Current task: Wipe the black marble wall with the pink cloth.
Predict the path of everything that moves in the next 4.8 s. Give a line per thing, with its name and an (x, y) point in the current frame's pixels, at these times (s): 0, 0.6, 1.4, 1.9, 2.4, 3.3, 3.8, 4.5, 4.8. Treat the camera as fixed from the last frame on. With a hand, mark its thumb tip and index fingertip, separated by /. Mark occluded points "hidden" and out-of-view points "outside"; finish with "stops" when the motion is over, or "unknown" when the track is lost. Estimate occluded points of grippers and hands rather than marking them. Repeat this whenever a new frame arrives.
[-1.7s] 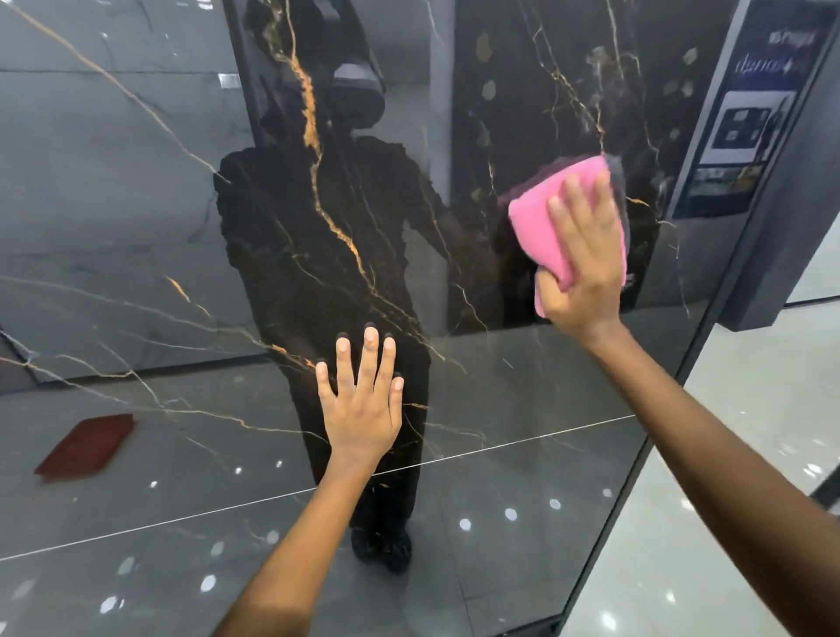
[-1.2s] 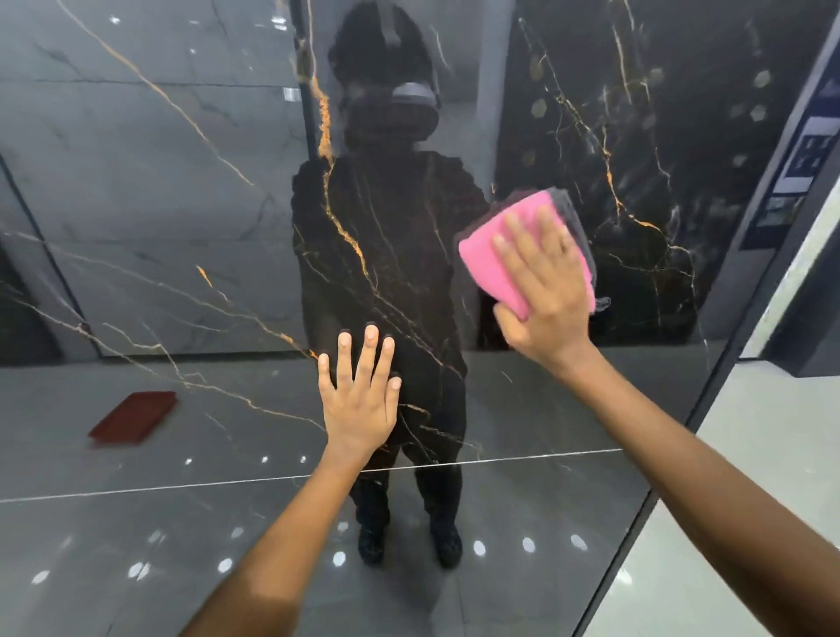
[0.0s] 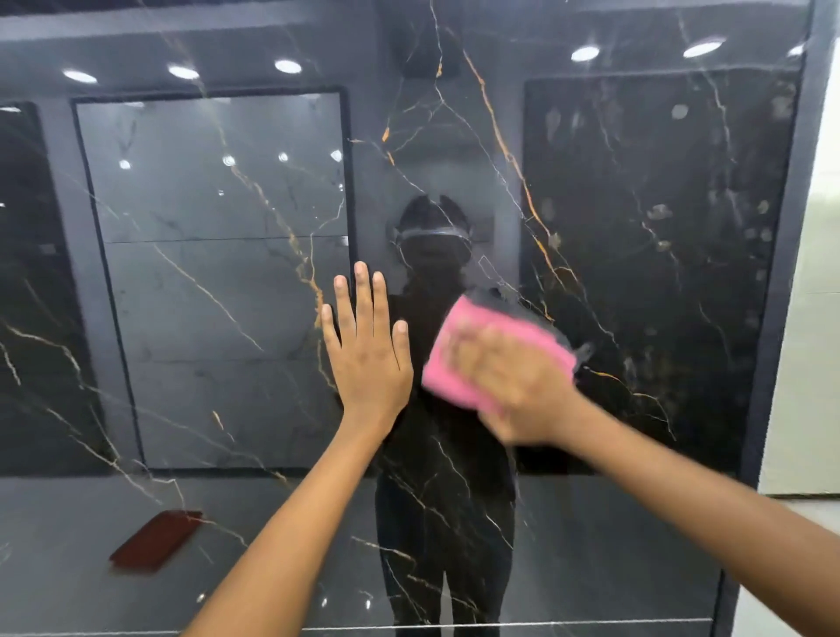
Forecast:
pink and gray cloth: (496, 352) (498, 302) (591, 28) (503, 53) outside outside outside (749, 92) outside
left hand: (392, 319)/(365, 274) (383, 221)/(371, 186) (374, 137)/(347, 80) (369, 102)/(361, 73) (419, 39)/outside (413, 26)/outside (585, 47)/outside (584, 51)/outside (583, 51)/outside
right hand: (485, 385)/(450, 341) (491, 335)/(443, 297) (540, 71)/outside (476, 103)/(466, 4) outside outside outside (724, 97)/(731, 5) (718, 21)/outside

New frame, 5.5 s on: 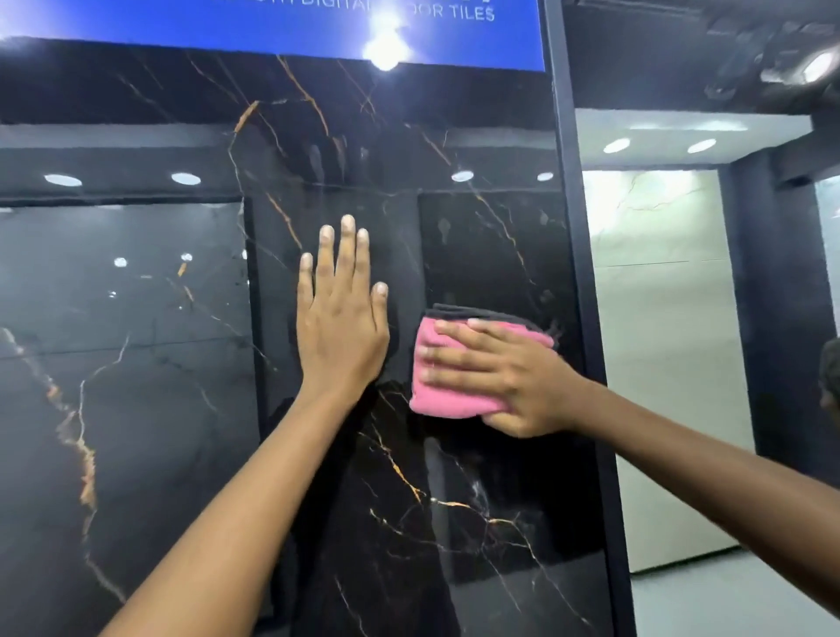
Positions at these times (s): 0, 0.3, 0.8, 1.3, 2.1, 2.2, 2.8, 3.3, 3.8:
pink and gray cloth: (479, 364) (546, 248) (551, 266) (538, 293) (508, 633) (521, 557) (501, 453) (514, 474) (552, 596)
left hand: (371, 281)/(351, 230) (371, 285)/(351, 233) (371, 287)/(350, 235) (391, 291)/(361, 230) (357, 485)/(318, 438) stops
right hand: (481, 382)/(425, 345) (530, 266)/(532, 197) (532, 296)/(548, 230) (520, 306)/(525, 239) outside/(456, 611) (513, 543)/(482, 494) (501, 480)/(470, 431) (517, 507)/(497, 451) (551, 615)/(532, 543)

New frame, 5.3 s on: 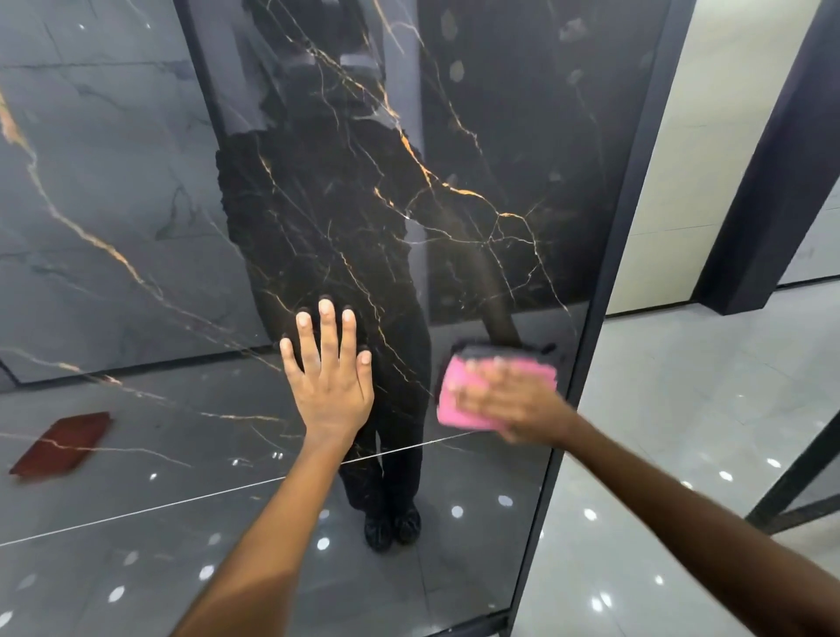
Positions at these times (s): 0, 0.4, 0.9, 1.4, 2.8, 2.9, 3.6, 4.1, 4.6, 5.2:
pink and gray cloth: (493, 390) (539, 387) (471, 395) (339, 417) (217, 415) (146, 412) (93, 483) (13, 478) outside outside
left hand: (357, 349)/(336, 308) (357, 352)/(333, 312) (353, 352)/(340, 306) (120, 422)/(76, 385) outside outside outside outside outside outside
right hand: (490, 397)/(448, 383) (505, 404)/(531, 350) (429, 428)/(440, 369) (315, 447)/(295, 402) (205, 420)/(208, 367) (106, 431)/(90, 371) (94, 506)/(52, 464) (35, 494)/outside outside outside

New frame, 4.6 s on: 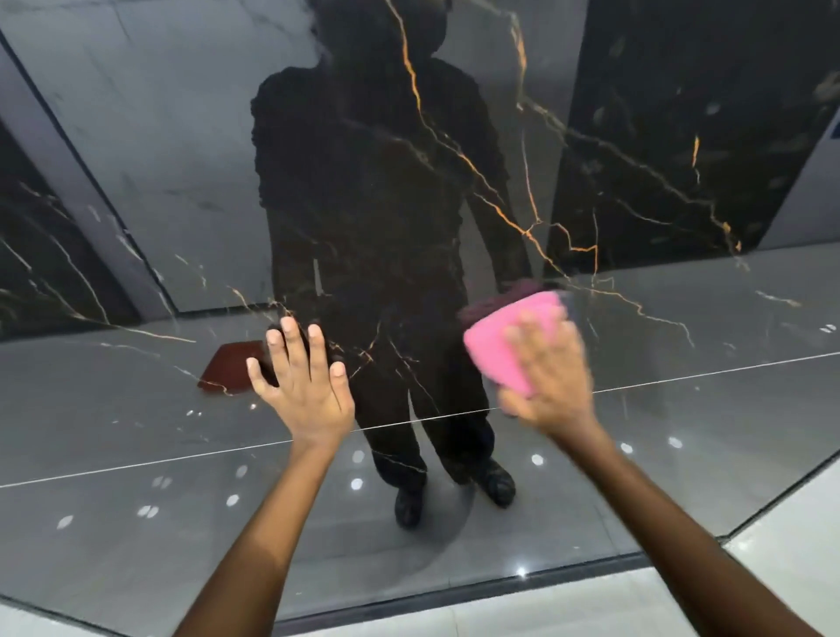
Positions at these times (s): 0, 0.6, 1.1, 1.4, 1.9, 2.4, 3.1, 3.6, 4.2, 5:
pink and gray cloth: (521, 343) (529, 372) (483, 298) (374, 338) (340, 389) (281, 374) (221, 403) (205, 436) (64, 442) outside
left hand: (328, 358)/(301, 318) (324, 358)/(296, 318) (173, 369)/(127, 331) (169, 376)/(124, 333) (184, 396)/(147, 358) (35, 409)/outside outside outside outside outside
right hand: (499, 368)/(514, 317) (501, 380)/(534, 331) (414, 315)/(458, 252) (357, 366)/(338, 317) (348, 407)/(339, 362) (275, 381)/(253, 333) (171, 409)/(205, 359) (182, 445)/(202, 396) (56, 468)/(2, 424) outside

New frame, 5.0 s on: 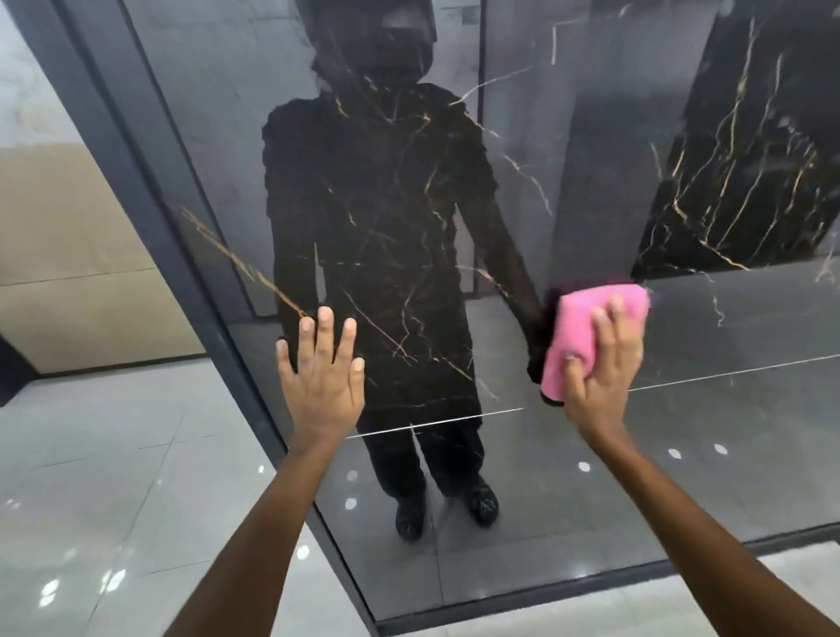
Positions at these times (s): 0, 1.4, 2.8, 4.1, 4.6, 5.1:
pink and gray cloth: (592, 336) (476, 353) (327, 455) (178, 162) (370, 228) (432, 345)
left hand: (350, 350)/(336, 308) (256, 307)/(240, 259) (242, 323)/(243, 278) (71, 125)/outside (243, 263)/(228, 190) (324, 327)/(292, 277)
right hand: (572, 342)/(595, 293) (444, 375)/(453, 326) (331, 497)/(278, 482) (173, 236)/(105, 185) (356, 252)/(343, 159) (405, 378)/(387, 336)

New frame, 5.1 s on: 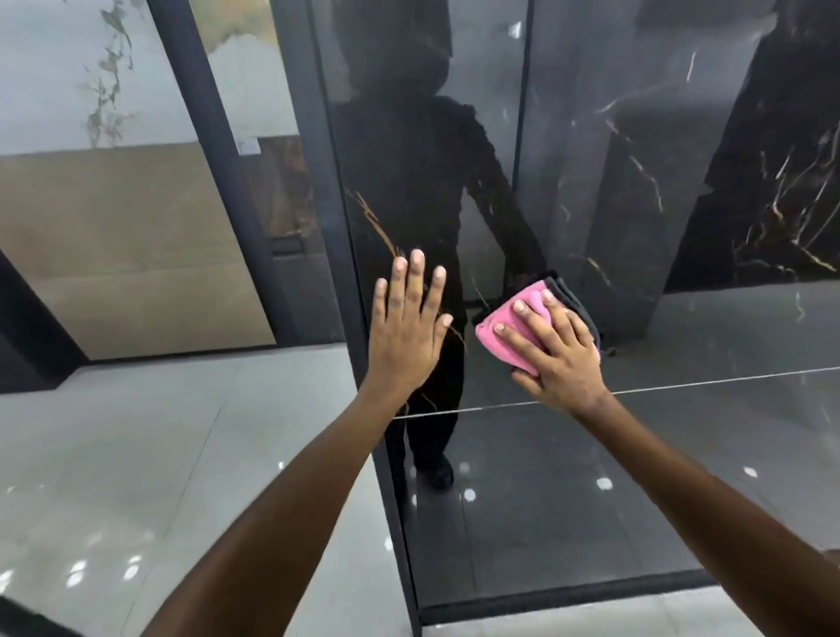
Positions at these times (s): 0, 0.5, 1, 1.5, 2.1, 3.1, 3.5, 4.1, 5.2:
pink and gray cloth: (537, 328) (533, 380) (541, 410) (486, 453) (446, 505) (441, 532) (502, 489) (458, 538) (489, 563)
left hand: (443, 307)/(431, 260) (425, 358)/(422, 320) (425, 380)/(421, 347) (407, 412)/(410, 386) (405, 419)/(406, 391) (416, 438)/(408, 413) (424, 466)/(415, 448) (422, 469)/(414, 451) (436, 492)/(426, 473)
right hand: (506, 358)/(498, 318) (503, 402)/(492, 371) (523, 417)/(513, 390) (468, 466)/(455, 441) (438, 515)/(410, 510) (447, 545)/(417, 550) (491, 500)/(485, 476) (450, 545)/(428, 539) (491, 568)/(466, 558)

